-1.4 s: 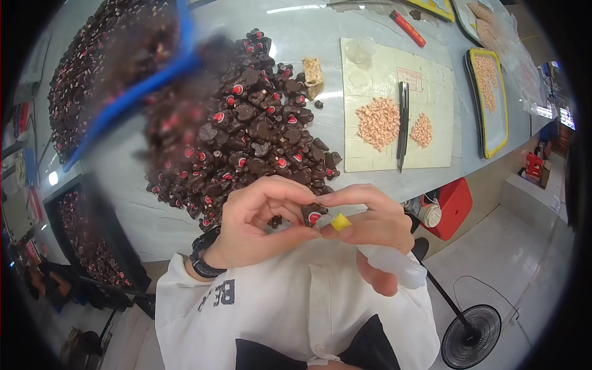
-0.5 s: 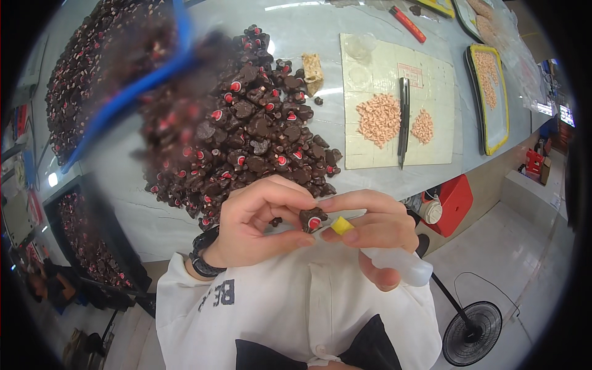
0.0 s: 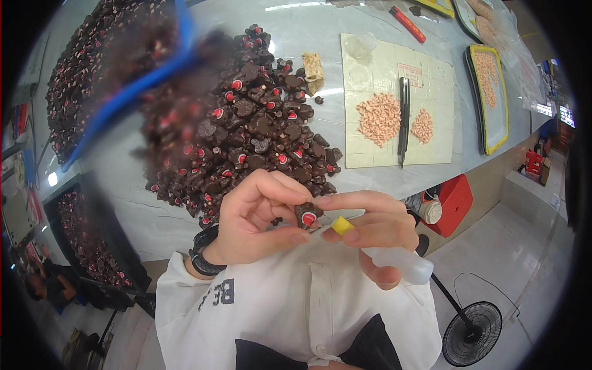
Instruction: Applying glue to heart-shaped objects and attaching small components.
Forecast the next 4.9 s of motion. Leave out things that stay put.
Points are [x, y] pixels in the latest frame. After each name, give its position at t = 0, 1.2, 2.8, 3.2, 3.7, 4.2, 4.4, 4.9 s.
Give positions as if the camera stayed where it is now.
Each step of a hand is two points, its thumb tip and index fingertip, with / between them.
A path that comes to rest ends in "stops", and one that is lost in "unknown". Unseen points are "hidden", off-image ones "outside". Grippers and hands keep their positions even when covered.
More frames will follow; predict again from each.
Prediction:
glue bottle with yellow nozzle: [390, 258] [373, 153] [377, 230] [377, 234] [355, 239] [445, 170] [434, 168] [428, 163]
dark brown heart piece with red mark: [308, 216] [309, 214] [310, 201] [311, 208] [308, 201] [303, 205] [304, 205] [314, 209]
tiny peach component: hidden hidden [316, 189] [321, 200] [312, 190] [315, 207] [316, 206] [315, 201]
left hand: [304, 244]/[294, 197] [305, 237]/[305, 196] [312, 213]/[309, 188] [312, 229]/[310, 193] [306, 211]/[307, 190] [308, 217]/[307, 183] [310, 219]/[309, 182] [315, 227]/[317, 187]
right hand: [393, 285]/[349, 239] [369, 142]/[368, 130] [325, 205]/[354, 208] [328, 206]/[362, 211] [320, 207]/[338, 215] [432, 148]/[444, 147] [425, 147]/[437, 146] [423, 143]/[435, 143]

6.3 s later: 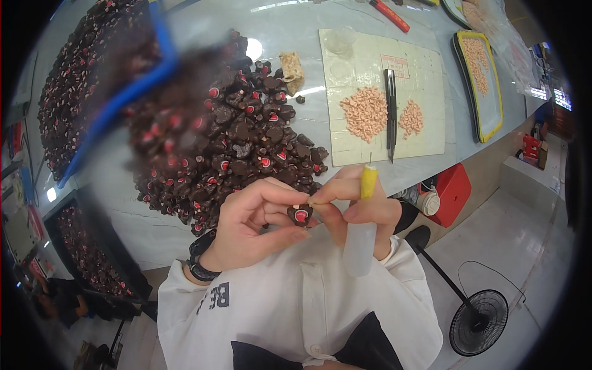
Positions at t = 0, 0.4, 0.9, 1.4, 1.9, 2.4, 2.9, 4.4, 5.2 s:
glue bottle with yellow nozzle: [362, 233] [357, 238] [361, 242] [376, 231] [379, 246] [397, 253] [389, 245] [387, 252] [389, 171]
dark brown heart piece with red mark: [300, 214] [300, 213] [303, 202] hidden hidden hidden hidden hidden hidden
dark brown heart piece with red mark: hidden hidden hidden hidden hidden [300, 205] [301, 204] [297, 214] [288, 208]
left hand: [301, 233]/[302, 196] [302, 231]/[303, 197] [304, 218]/[305, 185] [86, 129]/[78, 112] [174, 247]/[158, 226] [283, 215]/[291, 158] [290, 231]/[299, 207] [286, 237]/[291, 192] [277, 233]/[282, 190]
right hand: [314, 208]/[341, 217] [315, 222]/[330, 221] [328, 209]/[351, 215] [338, 199]/[364, 203] [335, 251]/[366, 219] [388, 296]/[372, 232] [400, 299]/[357, 227] [393, 266]/[340, 230] [367, 149]/[384, 140]

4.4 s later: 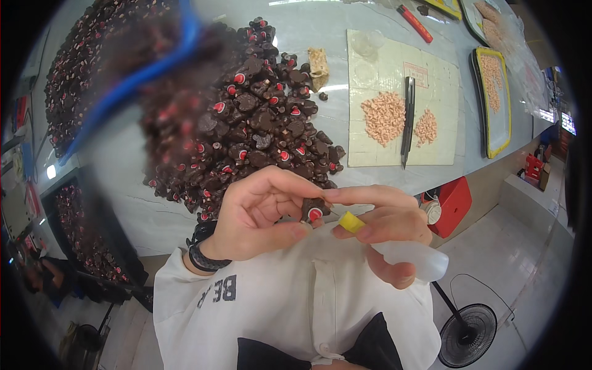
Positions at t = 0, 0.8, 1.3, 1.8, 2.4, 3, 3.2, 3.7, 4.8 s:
glue bottle with yellow nozzle: [403, 253] [403, 176] [402, 172] [400, 169] [410, 242] [374, 231] [356, 227] [406, 236] [438, 176]
dark brown heart piece with red mark: [314, 210] [307, 204] [303, 202] [308, 196] [312, 213] [317, 227] [311, 225] [338, 231] [323, 214]
tiny peach component: hidden hidden hidden hidden hidden [330, 198] [318, 195] [353, 238] [326, 205]
left hand: [301, 233]/[310, 188] [292, 228]/[302, 185] [294, 227]/[302, 183] [295, 220]/[305, 180] [292, 229]/[320, 185] [302, 242]/[331, 198] [300, 242]/[323, 194] [324, 247]/[345, 214] [319, 235]/[324, 200]
right hand: [409, 267]/[358, 230] [383, 152]/[401, 145] [385, 151]/[400, 146] [385, 151]/[397, 144] [362, 204]/[403, 205] [336, 218]/[341, 205] [331, 210]/[334, 199] [349, 239]/[385, 230] [424, 154]/[439, 153]

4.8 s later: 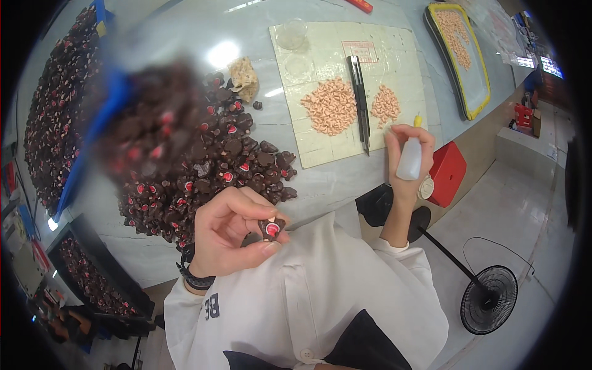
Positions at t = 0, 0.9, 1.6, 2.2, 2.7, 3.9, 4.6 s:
glue bottle with yellow nozzle: [411, 154] [340, 240] [333, 232] [334, 231] [361, 214] [335, 241] [328, 237]
dark brown heart piece with red mark: [271, 228] [275, 217] [273, 212] [272, 207] [114, 140] hidden hidden
dark brown heart piece with red mark: hidden hidden hidden hidden hidden [272, 219] [273, 203]
left hand: [273, 249]/[268, 216] [287, 234]/[271, 205] [285, 223]/[272, 201] [287, 226]/[265, 199] [128, 165]/[97, 131] [259, 215]/[268, 199] [266, 217]/[279, 172]
right hand: [391, 134]/[407, 129] [304, 228]/[306, 217] [294, 220]/[298, 209] [285, 202]/[300, 208] [320, 184]/[347, 187] [288, 227]/[294, 227] [280, 224]/[283, 220]

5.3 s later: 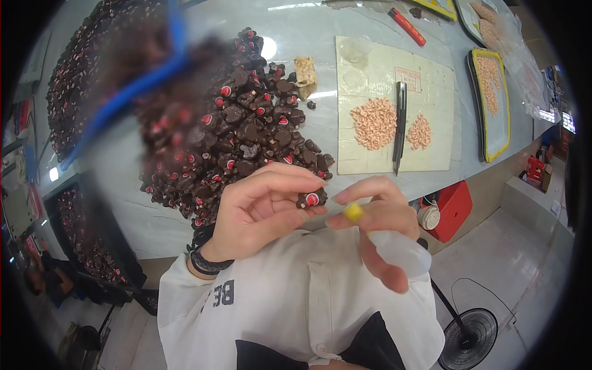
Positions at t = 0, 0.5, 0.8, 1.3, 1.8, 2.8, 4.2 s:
glue bottle with yellow nozzle: [394, 247] [391, 245] [390, 245] [388, 249] [408, 181] [390, 204] [357, 243]
dark brown heart piece with red mark: [312, 199] [310, 206] [310, 208] [306, 204] [276, 190] [313, 219] [314, 205]
left hand: [300, 215]/[313, 187] [299, 223]/[309, 182] [299, 225]/[309, 187] [295, 222]/[301, 181] [271, 212]/[265, 167] [305, 238]/[316, 193] [315, 226]/[313, 191]
right hand: [400, 301]/[360, 224] [392, 258]/[349, 218] [388, 258]/[346, 219] [393, 260]/[345, 224] [386, 162]/[402, 159] [360, 168]/[386, 178] [324, 207]/[346, 218]

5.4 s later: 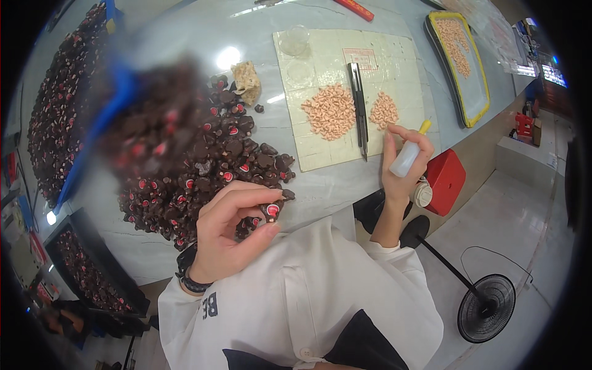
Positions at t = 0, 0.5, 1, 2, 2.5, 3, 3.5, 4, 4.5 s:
glue bottle with yellow nozzle: [408, 154] [412, 191] [345, 210] [335, 203] [357, 213] [387, 203] [385, 202] [400, 225] [369, 251]
dark brown heart piece with red mark: [272, 210] [285, 221] [288, 232] [286, 216] [267, 220] hidden hidden hidden hidden
dark brown heart piece with red mark: hidden hidden hidden hidden hidden hidden hidden [139, 255] [268, 219]
tiny peach component: hidden [286, 212] [291, 224] hidden hidden hidden hidden hidden hidden
left hand: [274, 225]/[273, 192] [281, 237]/[287, 194] [284, 247]/[292, 201] [277, 226]/[277, 216] [276, 231]/[270, 201] [93, 200]/[86, 179] [123, 191]/[120, 180] [135, 245]/[131, 222] [258, 238]/[264, 192]
right hand: [390, 135]/[408, 134] [367, 163]/[396, 164] [289, 212]/[324, 198] [286, 222]/[316, 185] [299, 219]/[345, 198] [351, 194]/[380, 172] [347, 193]/[383, 175] [398, 265]/[401, 199] [401, 302]/[330, 233]

